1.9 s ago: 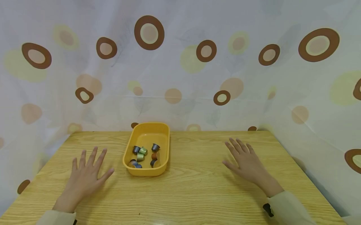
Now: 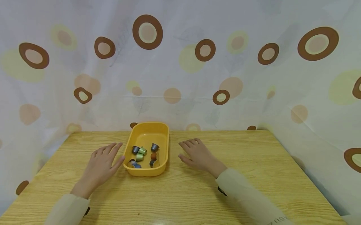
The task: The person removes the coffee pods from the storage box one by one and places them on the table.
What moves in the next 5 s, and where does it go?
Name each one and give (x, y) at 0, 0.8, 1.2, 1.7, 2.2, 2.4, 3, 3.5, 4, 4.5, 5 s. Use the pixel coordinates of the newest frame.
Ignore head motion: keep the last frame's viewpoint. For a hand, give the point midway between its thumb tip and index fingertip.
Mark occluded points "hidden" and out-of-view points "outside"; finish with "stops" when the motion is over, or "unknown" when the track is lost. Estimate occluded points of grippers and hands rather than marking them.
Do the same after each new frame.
yellow plastic storage box: (147, 149) (147, 149) (147, 149) (147, 149) (148, 149) (149, 149) (152, 150) (156, 152) (162, 154) (168, 156) (174, 158)
dark gray coffee pod: (155, 148) (155, 148) (155, 148) (155, 148) (155, 148) (156, 148) (159, 149) (163, 151) (168, 152) (174, 155) (179, 156)
copper orange coffee pod: (154, 156) (154, 156) (154, 156) (154, 156) (154, 156) (155, 156) (159, 158) (163, 159) (168, 161) (175, 164) (181, 166)
black coffee pod: (153, 163) (153, 163) (153, 163) (153, 163) (153, 163) (154, 164) (158, 166) (163, 168) (169, 170) (176, 173) (182, 175)
left hand: (130, 149) (134, 149) (134, 149) (134, 150) (135, 151) (136, 151) (139, 152) (143, 154) (150, 156) (156, 159) (162, 160)
right hand: (183, 148) (172, 147) (170, 148) (169, 148) (170, 148) (171, 149) (174, 150) (178, 150) (184, 153) (191, 155) (197, 156)

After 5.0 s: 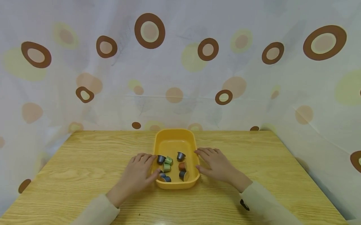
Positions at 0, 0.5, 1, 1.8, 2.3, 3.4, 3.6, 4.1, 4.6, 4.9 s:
yellow plastic storage box: (176, 158) (182, 159) (185, 160) stops
dark gray coffee pod: (181, 156) (186, 158) (189, 159) stops
copper orange coffee pod: (183, 166) (188, 168) (191, 168) stops
black coffee pod: (183, 176) (189, 177) (193, 178) stops
left hand: (164, 161) (169, 162) (172, 163) (172, 162) (171, 157) (171, 151) stops

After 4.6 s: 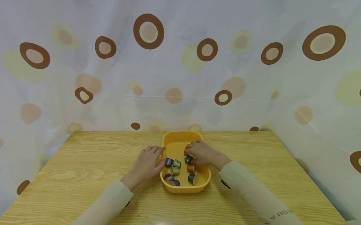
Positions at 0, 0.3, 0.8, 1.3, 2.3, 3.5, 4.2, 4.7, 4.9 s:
dark gray coffee pod: (189, 159) (189, 159) (189, 159) (189, 159) (191, 155) (208, 141) (217, 150) stops
right hand: (191, 157) (192, 158) (192, 158) (193, 159) (192, 155) (208, 141) (216, 149) (218, 152) (217, 153)

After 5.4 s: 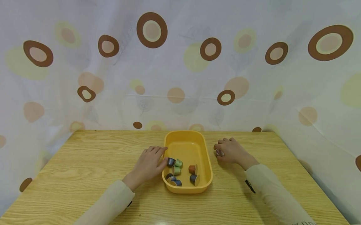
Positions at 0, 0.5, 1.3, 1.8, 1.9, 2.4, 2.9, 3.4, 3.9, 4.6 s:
right hand: (219, 153) (218, 149) (212, 147) (204, 149) (203, 150) (198, 159) (195, 163) (196, 166) stops

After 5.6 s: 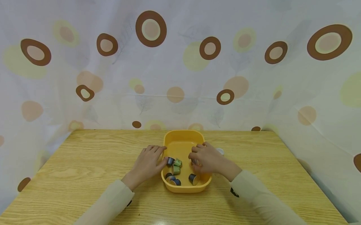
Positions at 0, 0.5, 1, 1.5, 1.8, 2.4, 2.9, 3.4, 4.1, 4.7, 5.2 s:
copper orange coffee pod: (195, 162) (199, 156) (204, 151) (212, 150) (218, 151) (228, 154) (232, 155) stops
right hand: (195, 160) (198, 155) (203, 149) (211, 149) (216, 151) (226, 153) (230, 154) (230, 155) (229, 154) (229, 152) (222, 150)

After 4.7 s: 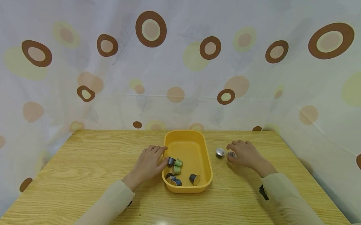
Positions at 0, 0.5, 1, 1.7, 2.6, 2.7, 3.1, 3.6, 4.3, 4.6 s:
right hand: (230, 152) (223, 150) (213, 152) (203, 157) (197, 168) (197, 169) (195, 173) stops

